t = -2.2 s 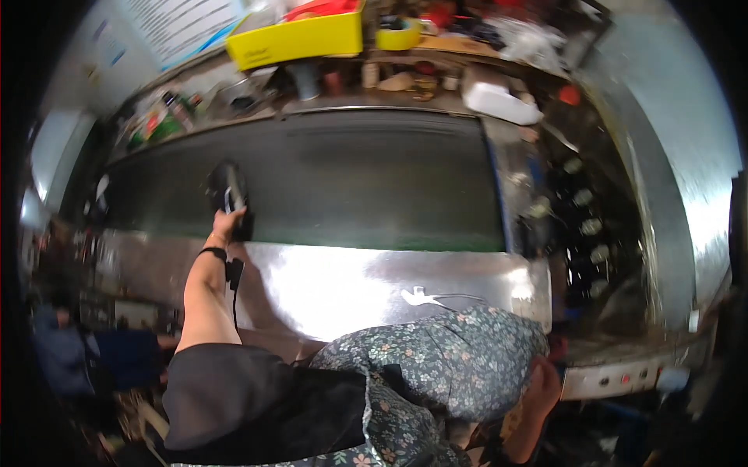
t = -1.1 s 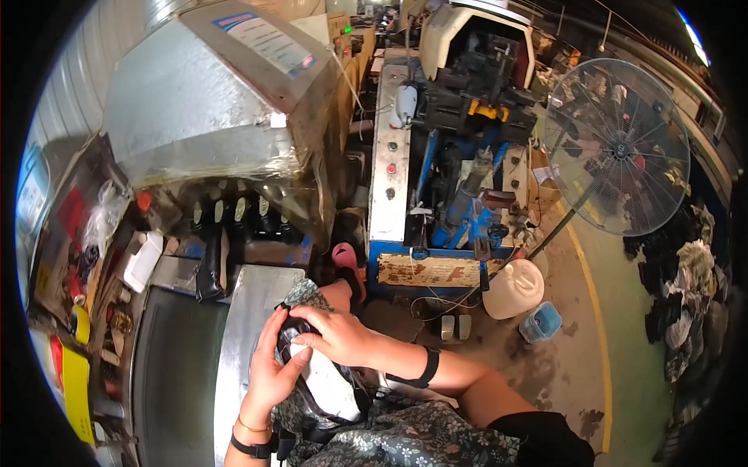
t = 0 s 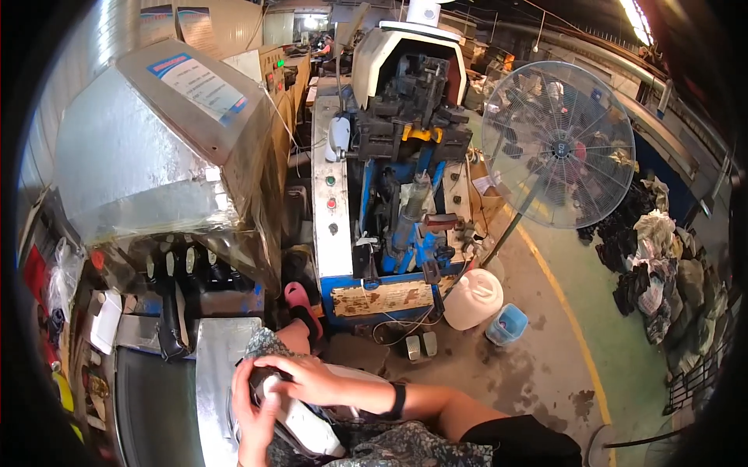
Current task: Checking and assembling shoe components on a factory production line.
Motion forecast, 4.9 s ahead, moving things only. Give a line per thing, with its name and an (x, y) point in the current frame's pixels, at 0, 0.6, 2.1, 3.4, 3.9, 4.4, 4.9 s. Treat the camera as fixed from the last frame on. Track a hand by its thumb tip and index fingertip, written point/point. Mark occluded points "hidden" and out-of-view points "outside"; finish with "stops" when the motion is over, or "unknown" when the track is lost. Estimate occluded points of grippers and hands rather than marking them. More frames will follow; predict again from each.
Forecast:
black leather shoe on a last: (298, 418) (291, 421) (285, 416) (292, 422) (294, 425) (289, 419) (330, 408)
left hand: (272, 391)/(253, 365) (271, 401)/(246, 376) (258, 401)/(253, 401) (279, 376)/(273, 356) (309, 410)/(270, 357) (280, 415)/(258, 389) outside/(338, 450)
right hand: (271, 387)/(259, 361) (294, 393)/(281, 395) (289, 416)/(298, 377) (274, 358)/(265, 364) (291, 380)/(270, 360) (293, 384)/(268, 349) (356, 348)/(340, 345)

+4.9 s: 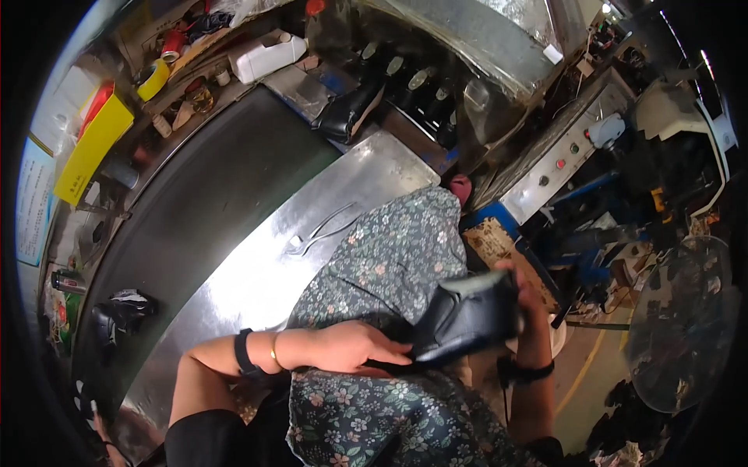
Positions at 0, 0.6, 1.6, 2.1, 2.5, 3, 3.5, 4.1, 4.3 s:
black leather shoe on a last: (467, 318) (451, 223) (393, 114) (407, 117) (399, 112) stops
black leather shoe on a last: (351, 111) (357, 111) (349, 74) stops
black leather shoe on a last: (131, 309) (131, 309) (131, 309) (139, 290) (141, 294) (204, 231) (442, 293) (435, 281) (438, 273)
left hand: (387, 376)/(413, 350) (337, 111)/(335, 122) (310, 134)/(304, 124) (154, 288)/(144, 295) (156, 279)/(148, 303) (192, 259)/(200, 254) (445, 243)/(448, 212) (445, 261)/(454, 205) (433, 239)/(439, 178)
right hand: (522, 293)/(503, 274) (519, 236)/(499, 224) (394, 116)/(409, 104) (399, 115)/(419, 108) (482, 193)/(475, 187) (479, 231)/(469, 221) (446, 304)/(475, 256) (437, 296)/(447, 272) (458, 292)/(448, 290)

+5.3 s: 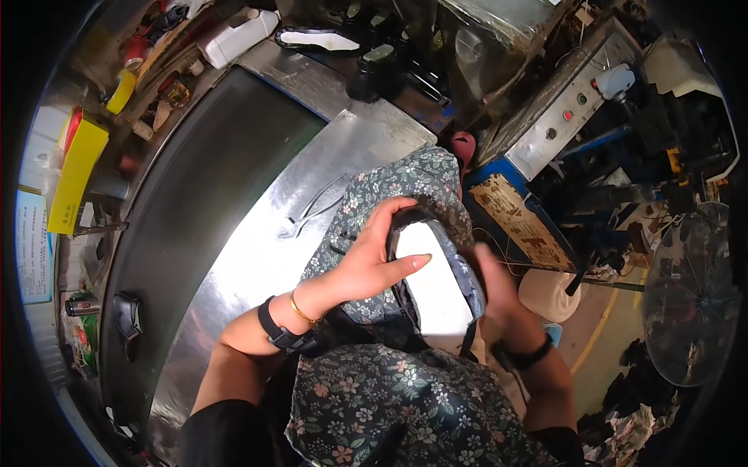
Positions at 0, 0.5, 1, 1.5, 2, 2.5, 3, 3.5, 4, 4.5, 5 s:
black leather shoe on a last: (432, 278) (444, 282) (428, 267) (414, 271) (401, 280) (408, 290) (417, 261) (422, 276) (404, 276) (448, 295) (457, 259)
left hand: (423, 262)/(412, 207) (417, 243)/(403, 193) (393, 275)/(376, 218) (373, 211)/(369, 205) (355, 241)/(362, 212) (417, 224)/(421, 198) (425, 231)/(429, 197) (421, 286)/(421, 183) (406, 266)/(395, 171) (456, 306)/(470, 232) (344, 143)/(343, 132)
right hand: (462, 260)/(437, 263) (447, 247)/(433, 225) (437, 243)/(435, 221) (430, 262)/(436, 230) (407, 274)/(431, 231) (429, 207)/(403, 183) (444, 228)/(424, 202) (426, 259)/(439, 194) (439, 203)/(409, 175) (529, 242)/(485, 204) (540, 285)/(521, 257)

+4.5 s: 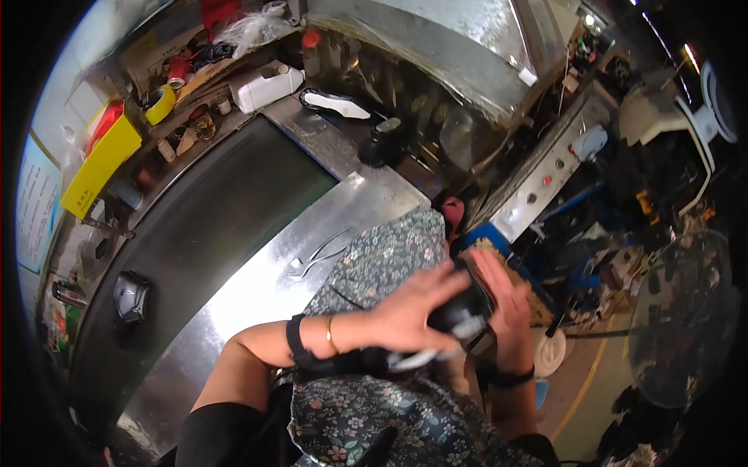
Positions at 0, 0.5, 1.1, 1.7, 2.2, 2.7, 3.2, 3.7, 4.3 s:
black leather shoe on a last: (335, 106) (335, 106) (335, 106) (346, 116) (362, 111) (357, 116) stops
black leather shoe on a last: (444, 321) (451, 306) (411, 155) (410, 153) stops
black leather shoe on a last: (131, 301) (131, 301) (131, 301) (131, 301) (131, 301) (131, 301) (128, 285) (150, 259) (433, 308)
left hand: (449, 341)/(463, 276) (356, 198)/(356, 188) (303, 97)/(290, 103) (326, 126)/(314, 102) (360, 127)/(349, 110) (207, 280)/(205, 271) (152, 277)/(155, 279) (175, 289)/(160, 293) (356, 305)/(380, 312)
right hand: (513, 282)/(476, 255) (525, 328)/(508, 306) (395, 197)/(423, 166) (393, 196)/(421, 165) (387, 193)/(414, 162) (481, 253)/(478, 247) (440, 287)/(438, 290) (419, 312)/(416, 315) (506, 327)/(509, 248)

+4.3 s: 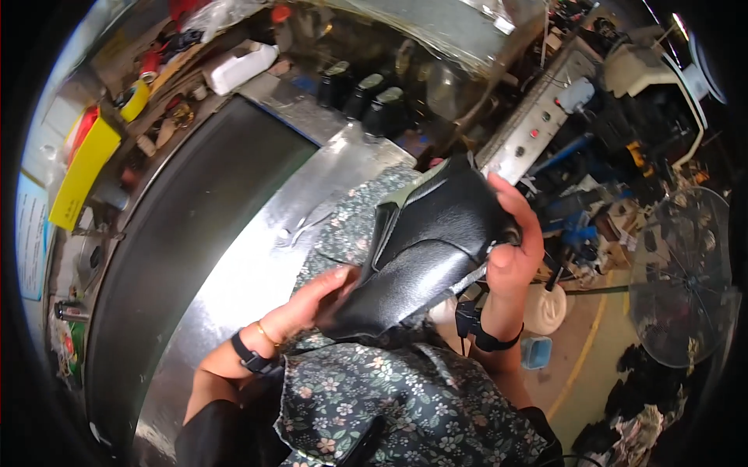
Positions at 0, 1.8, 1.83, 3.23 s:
black leather shoe on a last: (421, 248) (416, 266) (416, 272) (403, 271)
left hand: (346, 268)/(372, 274) (412, 228)/(404, 192) (410, 222)/(406, 191) (411, 225)/(417, 209)
right hand: (502, 273)/(497, 193) (422, 274)/(436, 239) (422, 274)/(434, 240) (407, 228)/(401, 204)

